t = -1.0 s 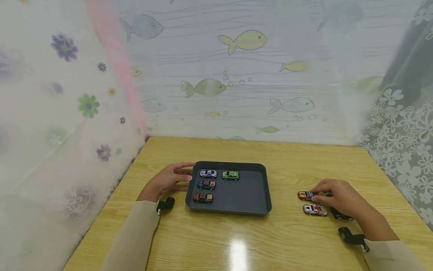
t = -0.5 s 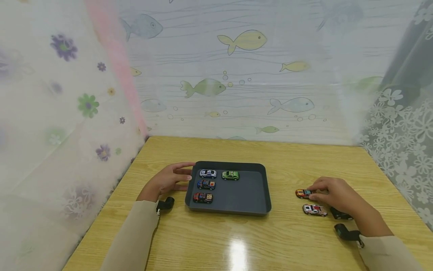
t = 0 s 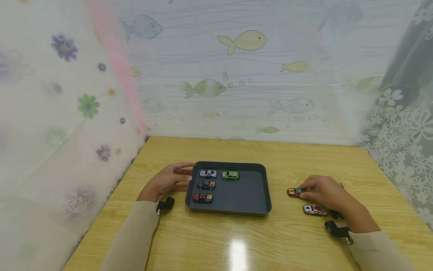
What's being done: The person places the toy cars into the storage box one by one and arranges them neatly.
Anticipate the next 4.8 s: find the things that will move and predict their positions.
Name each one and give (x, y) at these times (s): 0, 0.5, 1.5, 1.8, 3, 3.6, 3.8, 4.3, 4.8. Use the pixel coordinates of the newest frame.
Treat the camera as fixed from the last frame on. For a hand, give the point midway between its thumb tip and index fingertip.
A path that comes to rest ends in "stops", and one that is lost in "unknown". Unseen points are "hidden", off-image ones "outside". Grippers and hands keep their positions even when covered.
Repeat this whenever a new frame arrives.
orange and red toy car: (296, 193) (285, 191) (270, 179) (262, 178) (240, 181) (232, 184) (231, 185) stops
right hand: (297, 193) (285, 191) (271, 180) (263, 180) (240, 182) (231, 185) (230, 186) (228, 187) (232, 186)

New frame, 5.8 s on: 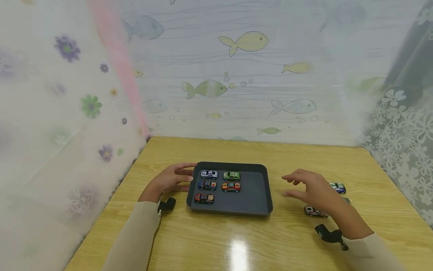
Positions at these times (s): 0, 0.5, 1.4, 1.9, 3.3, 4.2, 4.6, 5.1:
white and red toy car: (315, 212) (315, 212) (315, 209) (311, 206) (284, 185) (260, 177) (249, 183) (242, 188)
right hand: (280, 187) (306, 199) (315, 211) (311, 207) (284, 188) (261, 180) (249, 185) (242, 191)

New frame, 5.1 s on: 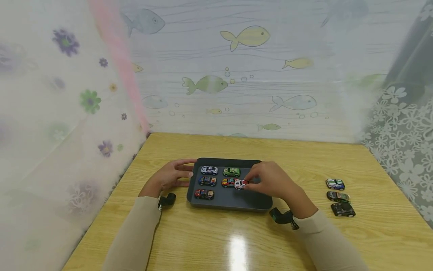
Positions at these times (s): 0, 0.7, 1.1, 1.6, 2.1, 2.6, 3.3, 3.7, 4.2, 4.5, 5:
white and red toy car: (242, 184) (232, 191) (231, 194) stops
white, green and blue toy car: (335, 184) (335, 184) (335, 184) (335, 184) (335, 184) (335, 184) (335, 184) (336, 184) (332, 183) (328, 184) (320, 183)
right hand: (242, 187) (232, 193) (230, 194) (229, 195) (241, 184) (285, 168) (332, 172) (333, 178) (328, 181) (325, 182) (317, 182)

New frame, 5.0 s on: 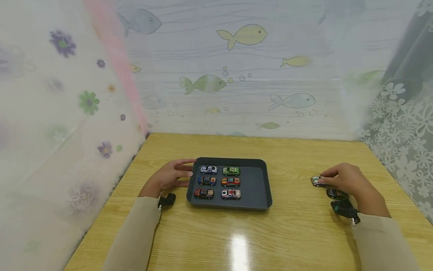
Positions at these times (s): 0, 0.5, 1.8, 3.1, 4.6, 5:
white, green and blue toy car: (319, 181) (310, 181) (276, 165) (256, 173) stops
right hand: (316, 180) (307, 180) (277, 166) (253, 170) (257, 164) (282, 168)

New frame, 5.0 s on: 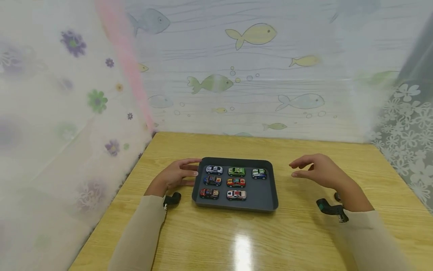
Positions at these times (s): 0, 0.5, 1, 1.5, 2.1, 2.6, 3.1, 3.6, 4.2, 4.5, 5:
dark olive green toy car: (346, 198) (346, 198) (346, 198) (345, 197) (339, 195) (329, 193) (314, 183) (296, 175) (281, 171) (271, 172) (264, 175)
right hand: (289, 170) (333, 184) (347, 195) (345, 197) (339, 196) (329, 192) (314, 182) (297, 175) (280, 172) (273, 174) (263, 177)

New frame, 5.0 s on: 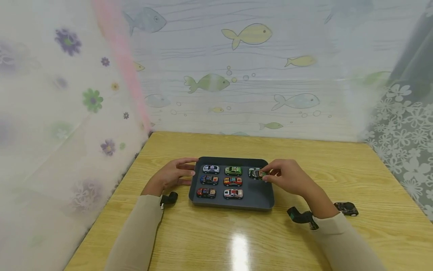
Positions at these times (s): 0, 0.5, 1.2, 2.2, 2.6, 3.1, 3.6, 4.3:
dark olive green toy car: (260, 174) (258, 180) (257, 184) stops
right hand: (260, 176) (257, 181) (256, 184) (265, 179) (296, 184) (330, 195) (339, 204) (342, 208)

